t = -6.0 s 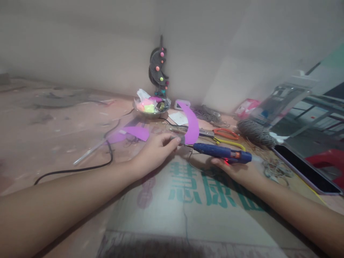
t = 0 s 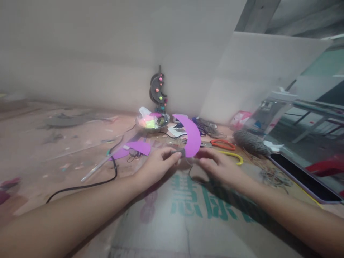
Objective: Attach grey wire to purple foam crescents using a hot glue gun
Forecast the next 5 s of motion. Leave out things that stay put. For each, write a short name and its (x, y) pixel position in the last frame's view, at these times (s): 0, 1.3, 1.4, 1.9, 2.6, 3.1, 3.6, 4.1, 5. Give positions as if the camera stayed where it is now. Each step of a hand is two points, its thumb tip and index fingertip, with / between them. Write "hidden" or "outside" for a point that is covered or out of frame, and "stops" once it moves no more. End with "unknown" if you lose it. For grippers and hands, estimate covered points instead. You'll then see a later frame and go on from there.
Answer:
purple foam crescent: (193, 135) (211, 167) (213, 169) (221, 177) (216, 165) (214, 167) (214, 168) (207, 154) (202, 147)
grey wire strand: (190, 166) (201, 158) (200, 159) (199, 157) (192, 163) (189, 170) (189, 169) (187, 163) (183, 164)
left hand: (180, 155)/(177, 163) (184, 169)/(181, 177) (184, 172)/(181, 179) (186, 177)/(181, 184) (183, 169)/(178, 176) (184, 170)/(179, 176) (184, 171)/(180, 177) (183, 164)/(178, 173) (189, 169)/(187, 171)
right hand: (198, 159)/(195, 154) (212, 141)/(213, 144) (215, 137)/(215, 141) (209, 134)/(209, 138) (197, 162)/(183, 151) (193, 163)/(190, 165) (192, 163)/(193, 167) (196, 158)/(193, 151) (196, 156)/(199, 166)

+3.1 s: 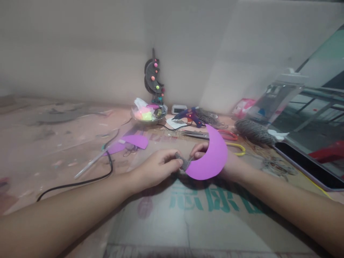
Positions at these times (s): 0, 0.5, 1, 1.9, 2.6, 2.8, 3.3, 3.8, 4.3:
purple foam crescent: (216, 158) (215, 159) (208, 144) (202, 138) (200, 139) (200, 140) (199, 139) (205, 132) (206, 133)
grey wire strand: (189, 162) (188, 161) (186, 155) (182, 156) (183, 161) (184, 162) (184, 161) (186, 152) (188, 153)
left hand: (182, 162)/(178, 169) (183, 163)/(178, 170) (181, 156)/(176, 165) (188, 161)/(186, 163) (184, 152)/(186, 149) (186, 157)/(188, 160) (185, 156)/(182, 162) (182, 150)/(178, 157) (185, 157)/(182, 164)
right hand: (193, 155)/(190, 157) (191, 155)/(193, 159) (196, 150)/(193, 143) (196, 148)/(199, 158) (196, 152)/(200, 163) (195, 153)/(200, 164) (188, 160)/(190, 171) (192, 151)/(192, 166) (189, 157)/(194, 165)

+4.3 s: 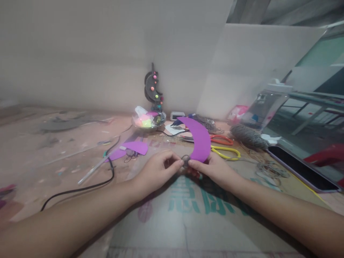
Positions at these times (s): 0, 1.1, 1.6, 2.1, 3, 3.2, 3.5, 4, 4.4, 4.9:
purple foam crescent: (202, 139) (202, 139) (196, 143) (194, 138) (199, 143) (198, 142) (182, 124) (198, 136) (205, 151) (205, 157)
grey wire strand: (185, 158) (187, 159) (188, 165) (199, 155) (192, 155) (191, 153) (185, 145) (186, 150) (188, 158) (188, 160)
left hand: (183, 162)/(180, 169) (181, 166)/(184, 158) (183, 172)/(184, 171) (170, 148)/(174, 147) (175, 145)/(171, 148) (174, 144)/(170, 147) (164, 136)/(163, 139) (172, 144)/(171, 152) (178, 153)/(172, 161) (178, 152)/(172, 162)
right hand: (186, 162)/(191, 170) (190, 153)/(193, 168) (188, 157)/(191, 171) (207, 145)/(207, 127) (208, 132)/(199, 130) (204, 141)/(195, 141) (202, 155)/(201, 164) (217, 143)/(215, 145) (197, 129)/(197, 123) (188, 124)/(191, 125)

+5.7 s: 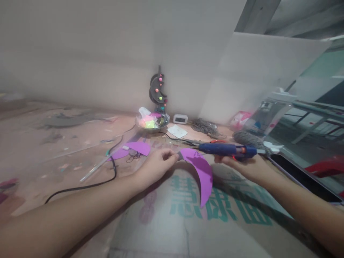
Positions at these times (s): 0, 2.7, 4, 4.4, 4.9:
purple foam crescent: (203, 168) (201, 175) (202, 176) (202, 179) (203, 181)
blue hot glue gun: (230, 151) hidden (218, 167) stops
grey wire strand: (193, 157) (190, 169) (191, 169) stops

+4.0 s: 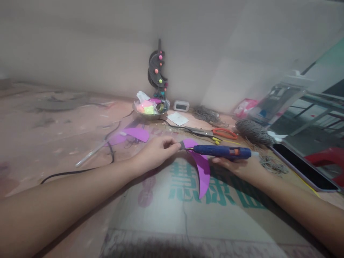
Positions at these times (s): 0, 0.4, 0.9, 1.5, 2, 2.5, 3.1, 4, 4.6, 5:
purple foam crescent: (202, 163) (203, 165) (204, 167) (204, 169) (205, 172) (212, 168) (212, 167) (198, 123) (195, 124) (197, 129)
blue hot glue gun: (225, 152) (226, 152) (226, 152) (227, 152) (227, 152) (245, 128) (196, 106) (193, 111) stops
grey wire strand: (191, 156) (192, 157) (193, 157) (193, 159) (193, 161) (195, 160) (194, 158) (187, 143) (187, 144) (184, 150)
left hand: (180, 146)/(177, 154) (181, 147)/(177, 156) (181, 148)/(178, 156) (182, 150)/(179, 158) (182, 152)/(180, 159) (184, 150)/(180, 158) (184, 148)/(179, 158) (175, 131)/(174, 139) stops
right hand: (211, 157)/(216, 159) (211, 157)/(217, 158) (212, 155)/(221, 158) (212, 156)/(219, 158) (212, 156)/(219, 158) (233, 131)/(225, 142) (194, 112)/(194, 111) (199, 167)/(194, 165) (204, 168)/(202, 158) (206, 174)/(204, 176)

